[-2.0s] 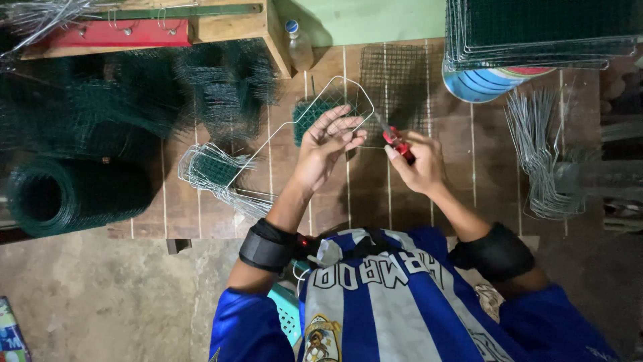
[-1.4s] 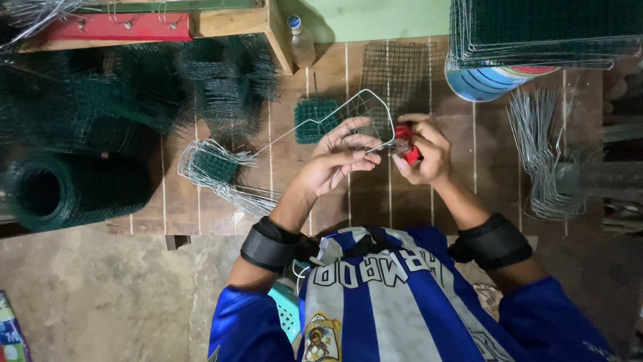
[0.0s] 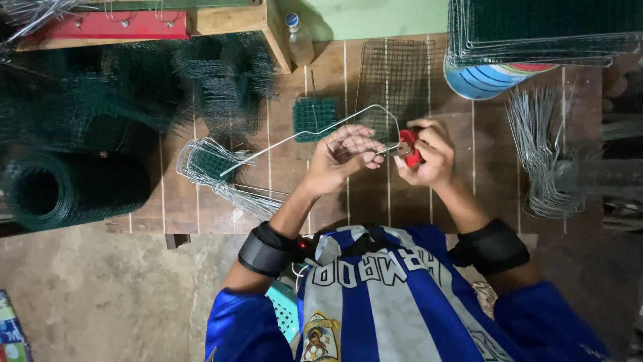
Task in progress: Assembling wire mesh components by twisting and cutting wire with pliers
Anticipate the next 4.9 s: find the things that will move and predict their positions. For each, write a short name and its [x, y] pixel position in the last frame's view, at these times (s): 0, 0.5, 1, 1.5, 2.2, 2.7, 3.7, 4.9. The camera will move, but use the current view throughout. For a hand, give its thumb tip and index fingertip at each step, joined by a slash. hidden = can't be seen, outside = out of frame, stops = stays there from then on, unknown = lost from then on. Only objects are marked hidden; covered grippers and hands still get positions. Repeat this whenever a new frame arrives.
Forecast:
red-handled needle-nose pliers: [406, 149] [406, 147] [393, 147] stops
bent wire frame with mesh piece: [357, 132] [355, 129] [347, 128] [345, 122] [347, 123] [348, 124] [345, 124] [348, 130]
left hand: [368, 156]/[371, 132] [365, 151]/[367, 127] [363, 143]/[360, 122] [359, 145]/[358, 119] [362, 146]/[360, 123] [362, 148]/[362, 127] [358, 143]/[357, 127] [364, 148]/[361, 131]
right hand: [397, 154]/[406, 144] [398, 155]/[405, 146] [395, 153]/[390, 153] [396, 157]/[387, 164] [397, 160]/[393, 152] [394, 165]/[394, 161] [392, 161]/[396, 168] [392, 156]/[398, 162]

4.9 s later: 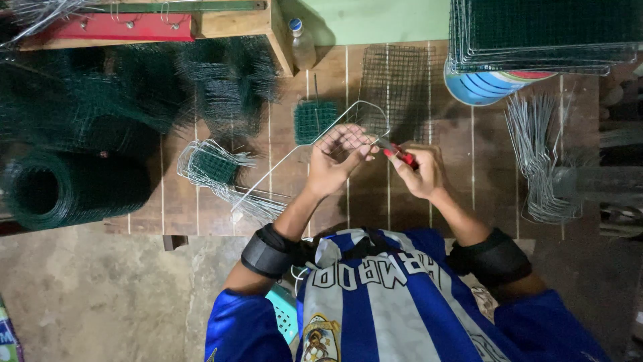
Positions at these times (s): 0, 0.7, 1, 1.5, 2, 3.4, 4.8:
red-handled needle-nose pliers: [396, 151] [399, 143] [401, 145] [398, 146] [429, 114] [432, 111] [425, 108]
right hand: [393, 157]/[399, 164] [393, 152]/[400, 147] [393, 151]/[402, 145] [392, 153]/[401, 152] [391, 137]/[410, 141] [391, 136]/[409, 140] [400, 142]/[417, 139]

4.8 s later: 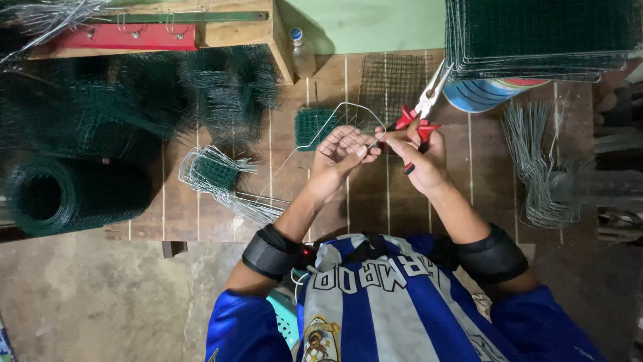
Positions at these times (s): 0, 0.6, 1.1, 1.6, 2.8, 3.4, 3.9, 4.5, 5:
red-handled needle-nose pliers: [421, 112] [438, 108] [444, 109] [450, 106] [401, 121] [437, 101] [433, 96] [430, 103] [426, 107]
bent wire frame with mesh piece: [347, 130] [366, 124] [371, 122] [385, 146] [370, 164] [386, 130] [364, 131] [348, 118] [346, 122]
left hand: [361, 150]/[361, 133] [361, 150]/[362, 129] [367, 157]/[365, 133] [365, 174]/[377, 149] [374, 162]/[358, 148] [370, 156]/[327, 116] [361, 151]/[343, 124] [367, 135]/[365, 110] [364, 132]/[371, 122]
right hand: [397, 145]/[414, 142] [395, 128]/[406, 132] [404, 125]/[424, 135] [415, 121]/[435, 132] [374, 154]/[381, 147] [399, 114]/[407, 118] [399, 104]/[420, 112] [394, 115]/[417, 123] [389, 119]/[412, 131]

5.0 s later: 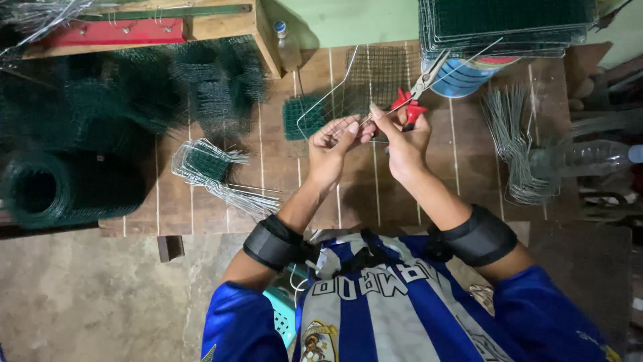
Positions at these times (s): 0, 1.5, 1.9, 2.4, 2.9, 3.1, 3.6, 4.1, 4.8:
red-handled needle-nose pliers: [412, 99] [396, 136] [397, 143] [394, 141] [395, 140] [396, 143] [389, 145] [391, 148] [395, 152]
bent wire frame with mesh piece: [335, 117] [324, 106] [328, 116] [323, 114] [323, 123] [324, 126] [328, 133] stops
left hand: [353, 126]/[359, 117] [344, 119]/[343, 107] [346, 124]/[345, 112] [342, 127]/[343, 117] [343, 142]/[346, 128] [343, 147]/[347, 133] [347, 155]/[351, 137] [350, 157]/[352, 136] [350, 153]/[347, 134]
right hand: [376, 112]/[400, 124] [384, 153]/[402, 144] [384, 156]/[396, 150] [383, 160]/[401, 156] [381, 159]/[397, 142] [382, 162]/[400, 146] [379, 159]/[403, 148] [379, 158]/[399, 147] [384, 164]/[400, 158]

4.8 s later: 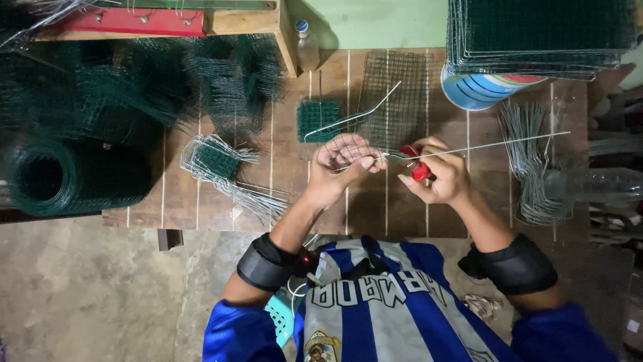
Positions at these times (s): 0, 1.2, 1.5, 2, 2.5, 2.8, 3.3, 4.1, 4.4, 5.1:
red-handled needle-nose pliers: [414, 163] [411, 162] [408, 162] [406, 162] [401, 164] [395, 163] [390, 167] [410, 157] [414, 160] [405, 163]
left hand: [368, 162]/[366, 141] [359, 154]/[358, 141] [362, 157]/[360, 146] [364, 156]/[360, 145] [362, 152]/[358, 145] [362, 152]/[353, 141] [359, 153]/[349, 144] [359, 155]/[359, 126] [365, 160]/[365, 131] [362, 155]/[352, 130]
right hand: [402, 175]/[419, 169] [401, 176]/[410, 160] [397, 173]/[415, 172] [396, 173]/[412, 173] [391, 173]/[399, 168] [386, 175]/[394, 171] [389, 177]/[385, 190] [394, 166]/[415, 158] [396, 164]/[419, 158] [391, 173]/[401, 160]

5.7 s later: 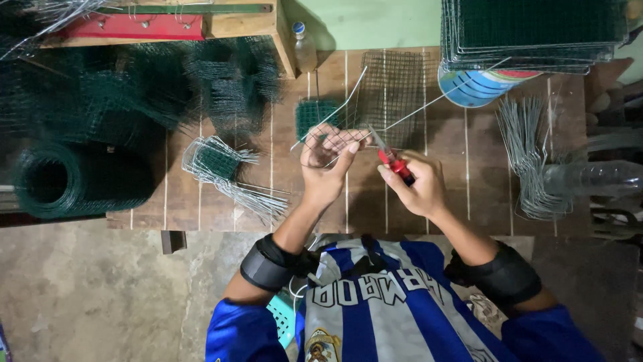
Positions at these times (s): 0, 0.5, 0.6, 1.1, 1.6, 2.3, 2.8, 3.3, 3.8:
red-handled needle-nose pliers: [391, 159] [389, 165] [388, 164] [395, 160] [399, 152] [404, 153] [391, 164] stops
bent wire frame with mesh piece: [331, 138] [339, 151] [341, 153] [342, 143] [343, 142] [331, 121] [330, 119] [330, 118] [335, 119]
left hand: [353, 146]/[340, 133] [352, 149]/[333, 147] [350, 154]/[334, 151] [347, 151]/[343, 137] [351, 155]/[350, 141] [330, 135]/[338, 115] [338, 136]/[340, 121] stops
right hand: [383, 170]/[387, 165] [384, 173]/[386, 186] [383, 176]/[386, 187] [388, 168]/[391, 183] [390, 159]/[402, 176] [393, 167]/[407, 168] [379, 178]/[399, 178] [379, 176]/[401, 174] [381, 176]/[397, 169]

